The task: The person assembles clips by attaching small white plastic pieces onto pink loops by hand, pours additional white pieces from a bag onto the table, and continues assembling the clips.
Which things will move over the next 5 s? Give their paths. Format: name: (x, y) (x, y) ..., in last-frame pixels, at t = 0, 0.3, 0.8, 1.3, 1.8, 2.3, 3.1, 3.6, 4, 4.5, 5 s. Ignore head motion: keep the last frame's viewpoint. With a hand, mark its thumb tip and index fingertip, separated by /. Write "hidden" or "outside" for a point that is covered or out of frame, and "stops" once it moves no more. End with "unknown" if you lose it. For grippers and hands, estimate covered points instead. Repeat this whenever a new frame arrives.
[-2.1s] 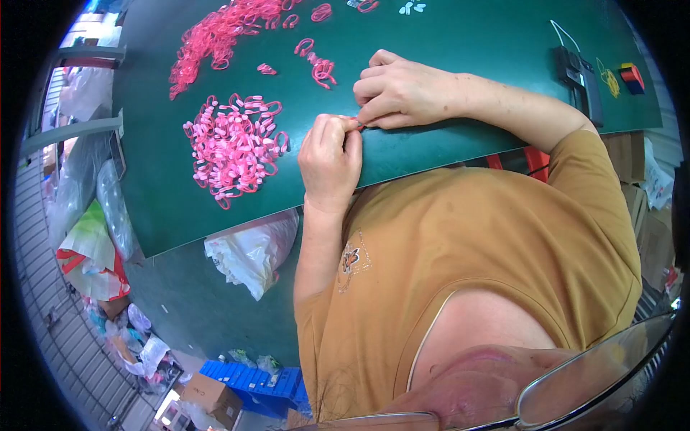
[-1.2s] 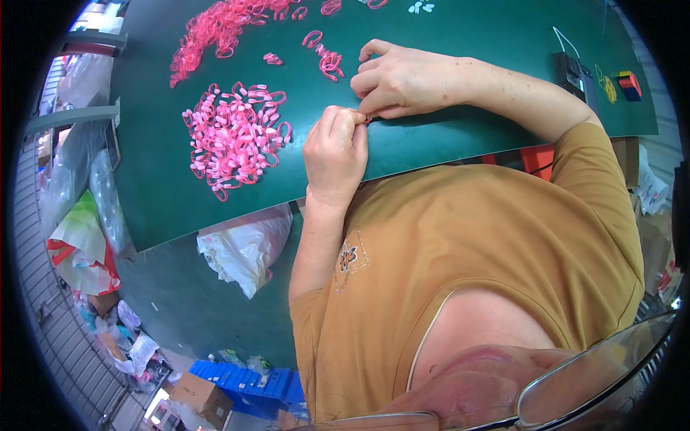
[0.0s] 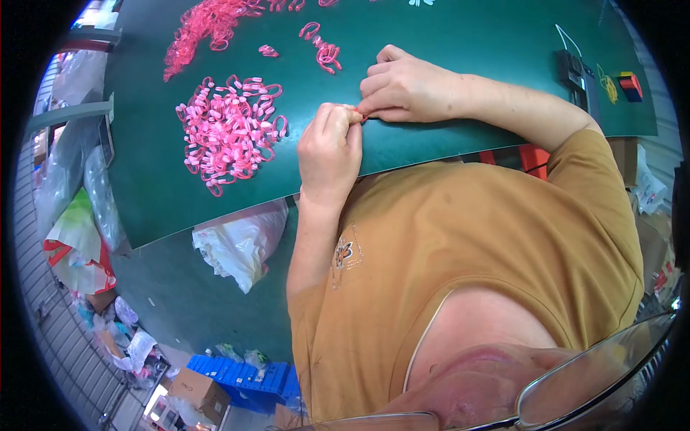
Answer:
pink loop with white tips: (359, 113) (356, 111) (344, 114) (295, 130) (329, 184) (385, 162) (412, 130) (403, 121) (394, 111) (380, 113) (379, 120)
left hand: (353, 118)/(353, 119) (348, 123)/(350, 120) (333, 113)/(326, 115) (293, 132)/(280, 119) (331, 186)/(324, 160) (368, 165)/(387, 124) (407, 129)/(412, 129) (404, 121)/(417, 119) (400, 119)/(405, 116) (372, 121)/(371, 107) (374, 122)/(373, 114)
right hand: (378, 120)/(366, 117) (378, 121)/(366, 115) (370, 82)/(346, 79) (372, 82)/(356, 86) (371, 98)/(355, 100) (431, 110)/(404, 98) (423, 132)/(415, 132) (406, 109)/(401, 119) (405, 109)/(394, 111) (393, 120)/(396, 104) (394, 127)/(392, 113)

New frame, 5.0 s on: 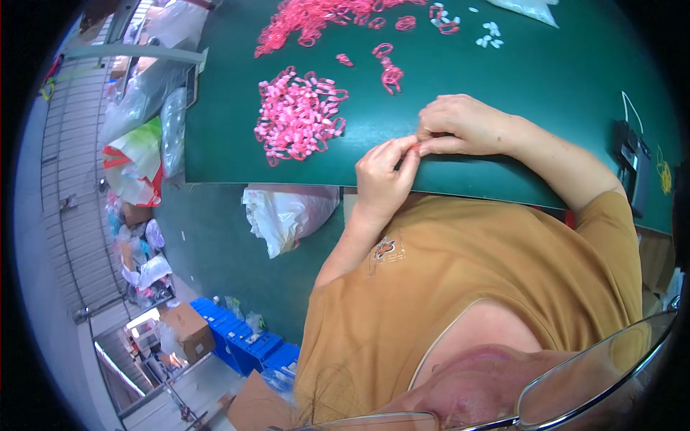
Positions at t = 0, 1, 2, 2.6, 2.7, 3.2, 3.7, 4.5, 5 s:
pink plastic loop: (344, 60) (344, 60) (415, 132) (410, 151) (409, 151) (413, 158) stops
left hand: (413, 146)/(413, 139) (325, 71)/(322, 55) (413, 128)/(412, 124) (405, 145)/(403, 141) (405, 144)/(403, 140) (408, 154)/(406, 148) (411, 153)/(408, 148) unknown
right hand: (424, 154)/(429, 142) (426, 150)/(425, 145) (470, 22)/(466, 21) (462, 20)/(458, 18) (457, 21)/(454, 19) (450, 128)/(447, 120) (475, 129)/(473, 122) (452, 137)/(451, 130) (457, 133)/(450, 125)

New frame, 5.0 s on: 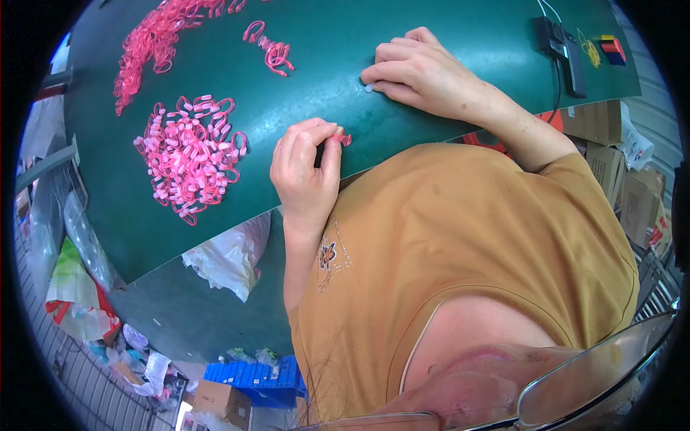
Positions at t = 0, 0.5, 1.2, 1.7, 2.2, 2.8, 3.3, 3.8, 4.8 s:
small white plastic piece: (369, 88) (365, 83) (369, 90) (352, 106) (335, 122) hidden hidden hidden hidden
right hand: (381, 88)/(369, 82) (377, 79)/(375, 71) (374, 90)/(370, 84) (381, 85)/(386, 82) (348, 119)/(343, 113) (347, 127)/(340, 120) (344, 130)/(344, 122) stops

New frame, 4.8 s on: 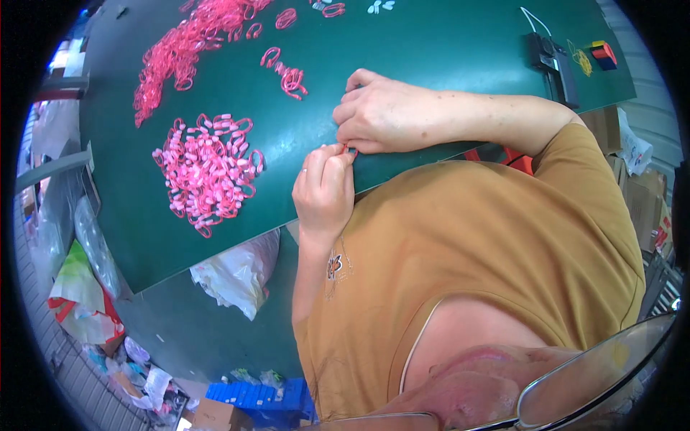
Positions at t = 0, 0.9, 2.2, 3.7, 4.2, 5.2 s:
pink plastic loop: (351, 152) (355, 151) (351, 152) (311, 156) hidden hidden
small white plastic piece: hidden (351, 144) hidden (306, 151) hidden hidden
left hand: (346, 155)/(345, 159) (347, 154)/(348, 157) (345, 155)/(346, 157) (300, 163)/(300, 165) (255, 155)/(254, 141) (336, 124)/(347, 107)
right hand: (356, 150)/(358, 142) (383, 23)/(383, 21) (368, 151)/(359, 146) (346, 118)/(334, 107) (313, 93)/(305, 76) (332, 107)/(346, 126)

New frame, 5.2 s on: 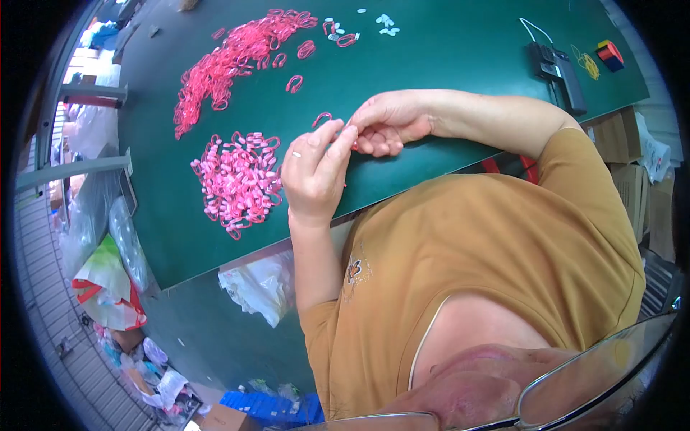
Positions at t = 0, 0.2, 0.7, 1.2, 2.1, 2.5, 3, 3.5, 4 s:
pink plastic loop: (355, 143) (353, 153) (369, 175) (368, 168) (355, 160) stops
left hand: (346, 141)/(351, 126) (351, 150)/(350, 139) (362, 176)/(362, 169) (361, 168)/(360, 164) (347, 162)/(345, 163) (348, 165)/(346, 166) stops
right hand: (344, 127)/(356, 143) (355, 125)/(367, 141) (360, 39)/(360, 35) (355, 37)/(359, 31) (359, 155)/(358, 150) (361, 157)/(361, 154) (363, 158)/(364, 153) (363, 160)/(366, 153) (360, 11)/(359, 6)

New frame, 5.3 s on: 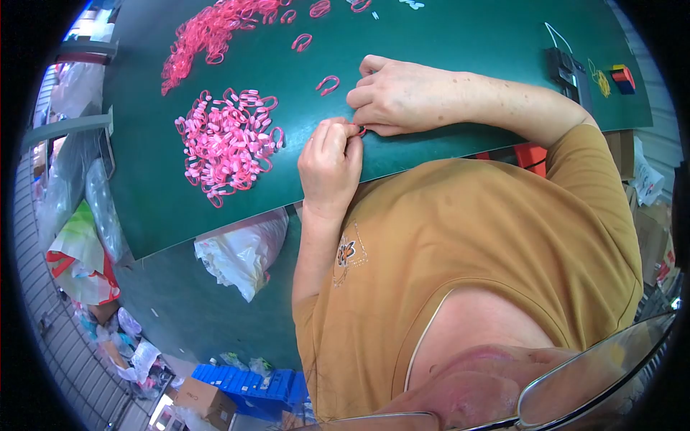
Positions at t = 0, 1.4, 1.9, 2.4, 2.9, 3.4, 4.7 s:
pink plastic loop: (361, 130) (359, 132) (326, 130) hidden hidden hidden hidden
pink plastic loop: (328, 84) (328, 84) (328, 84) (328, 84) (327, 84) (312, 101) (340, 98)
left hand: (352, 133)/(351, 133) (350, 133)/(349, 132) (327, 132)/(317, 133) (228, 135)/(219, 116) (329, 80)/(329, 71) (309, 98)/(315, 84) (336, 96)/(331, 91)
right hand: (375, 129)/(376, 124) (377, 133)/(367, 128) (386, 86)/(379, 82) (393, 83)/(385, 81) (389, 81)/(383, 79) (384, 15)/(370, 10) (352, 96)/(344, 92)

